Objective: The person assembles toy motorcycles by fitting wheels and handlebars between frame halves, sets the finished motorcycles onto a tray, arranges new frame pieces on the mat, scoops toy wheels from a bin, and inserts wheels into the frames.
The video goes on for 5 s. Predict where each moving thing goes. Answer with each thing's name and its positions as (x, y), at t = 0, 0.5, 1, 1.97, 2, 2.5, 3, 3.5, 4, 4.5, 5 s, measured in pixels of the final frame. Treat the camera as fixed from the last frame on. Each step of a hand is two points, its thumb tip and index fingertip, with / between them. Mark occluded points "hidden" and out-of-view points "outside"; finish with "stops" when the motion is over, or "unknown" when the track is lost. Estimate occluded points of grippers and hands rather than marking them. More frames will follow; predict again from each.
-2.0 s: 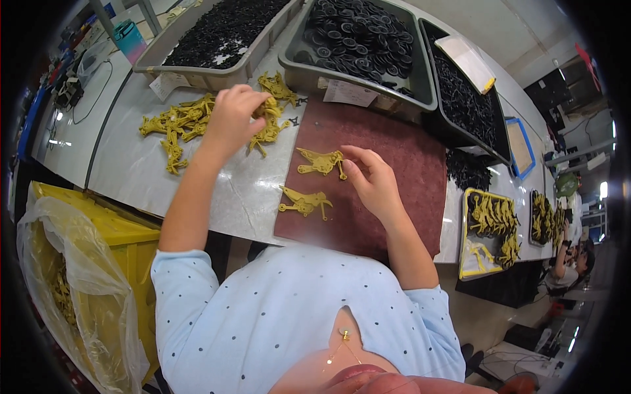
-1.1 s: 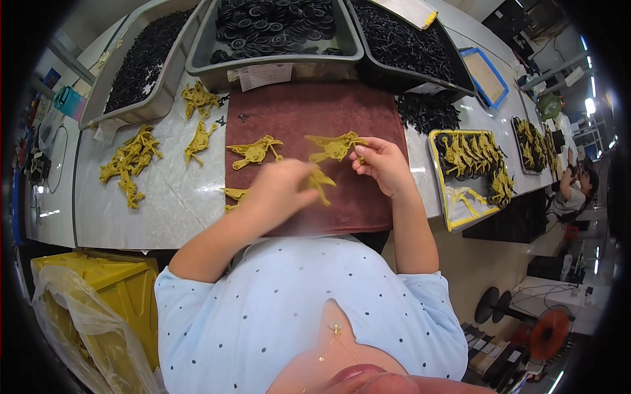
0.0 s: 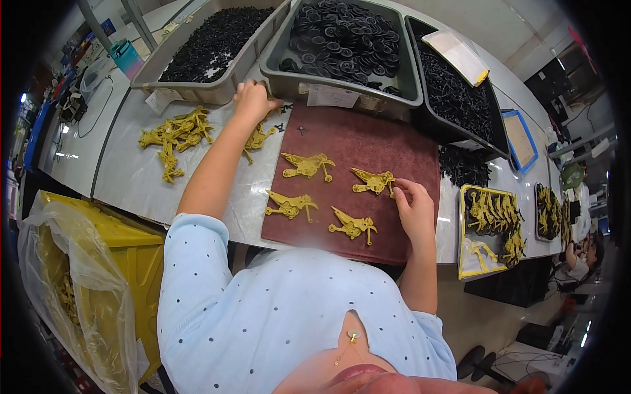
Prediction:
yellow motorcycle frame half: (256, 140) (256, 140) (254, 134) (314, 117) (328, 119) (429, 189) (426, 193) stops
yellow motorcycle frame half: (266, 101) (266, 101) (230, 162) (245, 160) (251, 159) (384, 181) (397, 228) (416, 241) (420, 230) stops
left hand: (275, 103)/(262, 83) (249, 106)/(239, 84) (242, 173)/(221, 150) (237, 165)/(258, 141) (242, 166)/(262, 141) (368, 191)/(372, 150) (395, 210)/(399, 204) (414, 220)/(415, 213) (390, 219)/(394, 214) (412, 196)/(420, 185) (410, 199)/(413, 188)
right hand: (397, 189)/(398, 181) (385, 184)/(387, 174) (288, 148)/(268, 134) (320, 130)/(311, 118) (330, 135)/(321, 120) (427, 194)/(426, 187) (448, 177)/(447, 161) (416, 235)/(417, 222) (451, 198)/(451, 192) (448, 158)/(448, 153) (453, 161)/(456, 161)

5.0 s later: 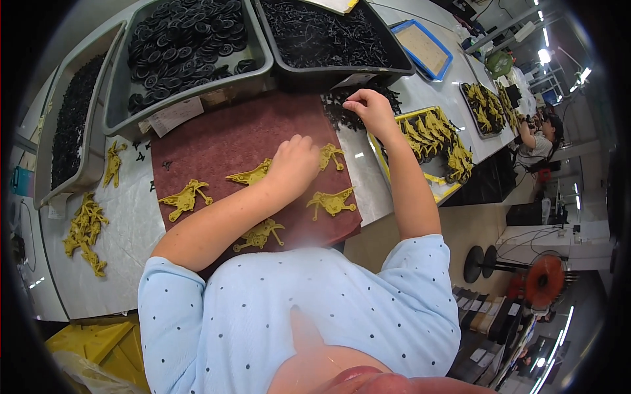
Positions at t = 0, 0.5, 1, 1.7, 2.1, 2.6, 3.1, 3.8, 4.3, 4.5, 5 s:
black toy handlebar: (344, 102) (340, 127) (336, 128) (322, 147) stops
black toy handlebar: hidden hidden hidden hidden hidden hidden (336, 113) (283, 131) (255, 152) (257, 158) (254, 159)
left hand: (313, 168)/(311, 155) (310, 174)/(313, 156) (315, 179)/(319, 160) (314, 187)/(313, 176) (315, 188)/(314, 176) (317, 186)/(315, 175) (307, 182)/(314, 164) (254, 187)/(262, 175) (257, 191)/(267, 176) (259, 188)/(268, 173) (261, 185)/(266, 174)
right hand: (346, 105)/(350, 102) (350, 118)/(344, 118) (343, 125)/(338, 121) (332, 149)/(326, 143) (330, 148)/(327, 146) (336, 134)/(331, 130) (342, 117)/(338, 111) (296, 134)/(293, 125) (274, 149)/(273, 146) (276, 155)/(275, 151) (276, 154)/(277, 149)

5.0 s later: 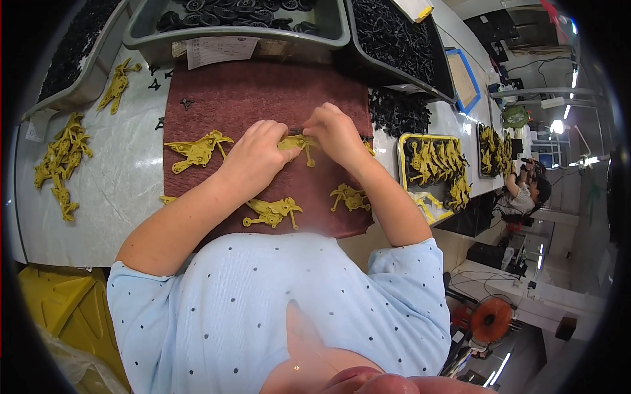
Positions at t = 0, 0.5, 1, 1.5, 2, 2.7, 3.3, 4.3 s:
black toy handlebar: hidden hidden hidden hidden hidden hidden (390, 116) (235, 111)
left hand: (287, 159)/(295, 148) (290, 159)/(295, 149) (290, 159)/(297, 150) (280, 155)/(291, 148) (278, 150)/(285, 142) (208, 143)/(223, 124) (197, 161)/(203, 141) (202, 164)/(208, 148)
right hand: (307, 130)/(311, 126) (312, 135)/(309, 127) (311, 134)/(307, 128) (292, 138)/(293, 126) (291, 128)/(295, 114) (383, 126)/(384, 119) (388, 117)/(396, 115) (236, 120)/(224, 111)

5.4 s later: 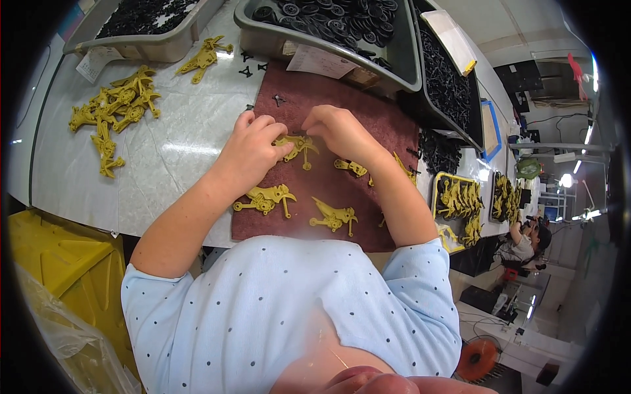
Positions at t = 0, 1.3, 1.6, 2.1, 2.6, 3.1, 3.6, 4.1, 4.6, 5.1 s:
handful of black toy wheels: hidden (320, 33) (312, 33) (322, 27) (366, 14) (368, 112) stops
handful of black toy wheels: hidden hidden hidden hidden hidden hidden hidden outside (333, 12) (344, 28)
left hand: (277, 154)/(288, 147) (308, 32)/outside (299, 53)/(282, 24) (316, 55)/(315, 16) (362, 43)/outside (339, 119)/(374, 101) (345, 29)/(358, 8) outside (323, 23)/(318, 1) (329, 34)/(305, 3)
right hand: (313, 131)/(309, 126) (327, 54)/(337, 29) (320, 51)/(333, 26) (314, 32)/(321, 17) (363, 16)/outside (351, 130)/(359, 104) (415, 70)/(414, 56) outside (337, 12)/(342, 12) (363, 2)/(360, 24)

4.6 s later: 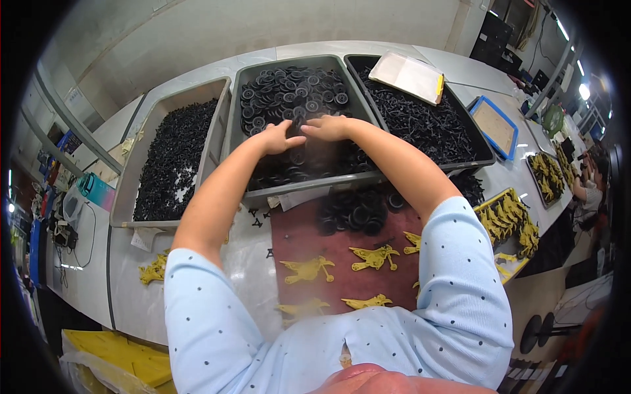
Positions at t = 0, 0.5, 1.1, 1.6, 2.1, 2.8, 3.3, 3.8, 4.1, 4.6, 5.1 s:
handful of black toy wheels: (299, 136) (312, 146) (307, 141) (305, 134) (360, 132) (375, 199) (366, 205) (362, 202) stops
black toy wheel: hidden hidden hidden hidden hidden hidden hidden hidden hidden (333, 232) (285, 276)
black toy wheel: hidden hidden hidden hidden hidden hidden hidden hidden (367, 231) (369, 247) (330, 276)
left hand: (300, 145)/(288, 125) (305, 157)/(279, 134) (317, 164)/(287, 126) (318, 157)/(296, 117) (363, 166)/(350, 104) (358, 224)/(373, 199) (342, 237)/(360, 191) (309, 234)/(318, 213) (338, 239)/(338, 232) (328, 234)/(331, 223) (280, 272)/(279, 263)
right hand: (303, 130)/(311, 122) (316, 108)/(331, 124) (310, 134)/(323, 118) (295, 130)/(306, 121) (352, 130)/(354, 107) (385, 212)/(379, 191) (390, 218)/(396, 179) (390, 223)/(396, 207) (364, 237)/(368, 225) (374, 242)/(374, 233) (337, 270)/(339, 262)

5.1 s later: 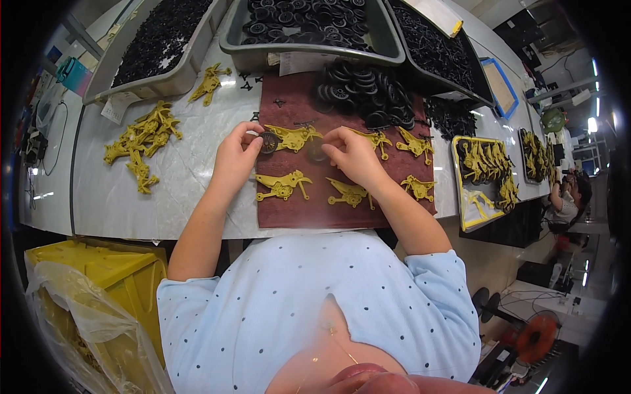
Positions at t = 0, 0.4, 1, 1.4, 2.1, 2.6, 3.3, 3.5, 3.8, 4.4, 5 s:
black toy wheel: hidden hidden hidden (373, 120) (397, 123) (381, 158) (378, 162) (378, 162) (378, 162) (378, 162) hidden
black toy wheel: hidden hidden hidden hidden hidden hidden hidden hidden (378, 114) (425, 159) (418, 162)
left hand: (260, 142)/(261, 133) (263, 143)/(263, 136) (264, 146)/(267, 134) (313, 121)/(313, 113) (322, 109)/(315, 86) (345, 159)/(342, 136) (343, 158)/(342, 137) (342, 159)/(339, 140) (349, 115)/(352, 110) (397, 132)/(404, 125) (390, 140)/(393, 136)
right hand: (324, 149)/(325, 142) (327, 150)/(333, 139) (369, 144)/(373, 133) (379, 123)/(381, 117) (397, 125)/(404, 124) (385, 155)/(388, 152) (383, 159)/(388, 156) (389, 152)/(393, 147) (379, 118)/(382, 110) (430, 161)/(428, 165) (423, 164)/(421, 171)

